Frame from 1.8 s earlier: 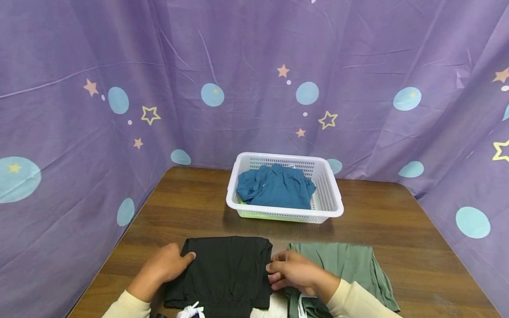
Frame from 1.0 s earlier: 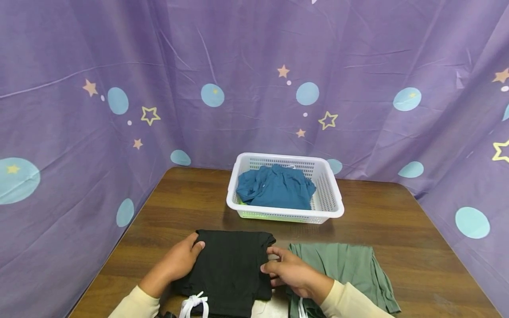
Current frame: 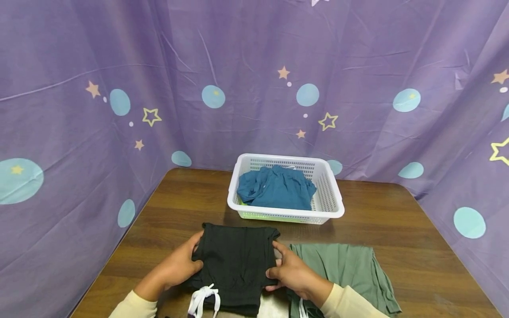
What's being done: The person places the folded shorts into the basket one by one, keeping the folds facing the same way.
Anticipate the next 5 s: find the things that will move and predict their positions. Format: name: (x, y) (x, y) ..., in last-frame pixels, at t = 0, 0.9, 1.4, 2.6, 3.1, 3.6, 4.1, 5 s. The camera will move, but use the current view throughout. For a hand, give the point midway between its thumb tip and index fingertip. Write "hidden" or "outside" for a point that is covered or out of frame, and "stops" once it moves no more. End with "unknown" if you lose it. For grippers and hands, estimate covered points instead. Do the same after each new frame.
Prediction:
black shorts with white drawstring: (234, 266) (235, 261) (242, 252) (270, 216) (277, 201) (279, 190) (280, 183) (281, 184)
left hand: (198, 247) (199, 241) (203, 232) (232, 201) (240, 189) (244, 178) (246, 172) (248, 173)
right hand: (264, 258) (270, 251) (275, 240) (303, 206) (308, 195) (308, 185) (308, 178) (303, 183)

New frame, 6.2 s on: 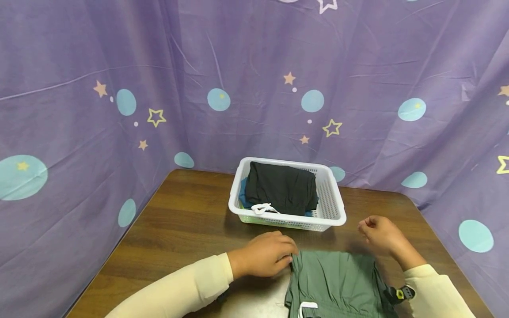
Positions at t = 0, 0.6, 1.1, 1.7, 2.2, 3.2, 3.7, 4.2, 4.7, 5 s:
green shorts with white drawstring: (337, 288) (334, 286) (305, 273) (283, 269) (277, 266) (276, 269) (279, 267) (282, 255) (281, 230) (281, 215)
left hand: (290, 257) (291, 271) (268, 253) (245, 252) (245, 241) (237, 249) (236, 245) (236, 233) (237, 214) (239, 201)
right hand: (354, 227) (349, 253) (332, 253) (315, 264) (305, 260) (308, 261) (312, 258) (317, 249) (318, 222) (316, 206)

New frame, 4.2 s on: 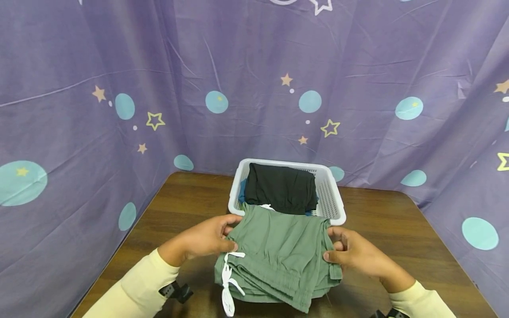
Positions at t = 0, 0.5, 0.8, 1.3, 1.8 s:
green shorts with white drawstring: (281, 255) (280, 230) (280, 215) (282, 196) (284, 187)
left hand: (236, 234) (236, 215) (238, 202) (243, 184) (246, 176)
right hand: (317, 249) (317, 222) (315, 206) (313, 189) (311, 180)

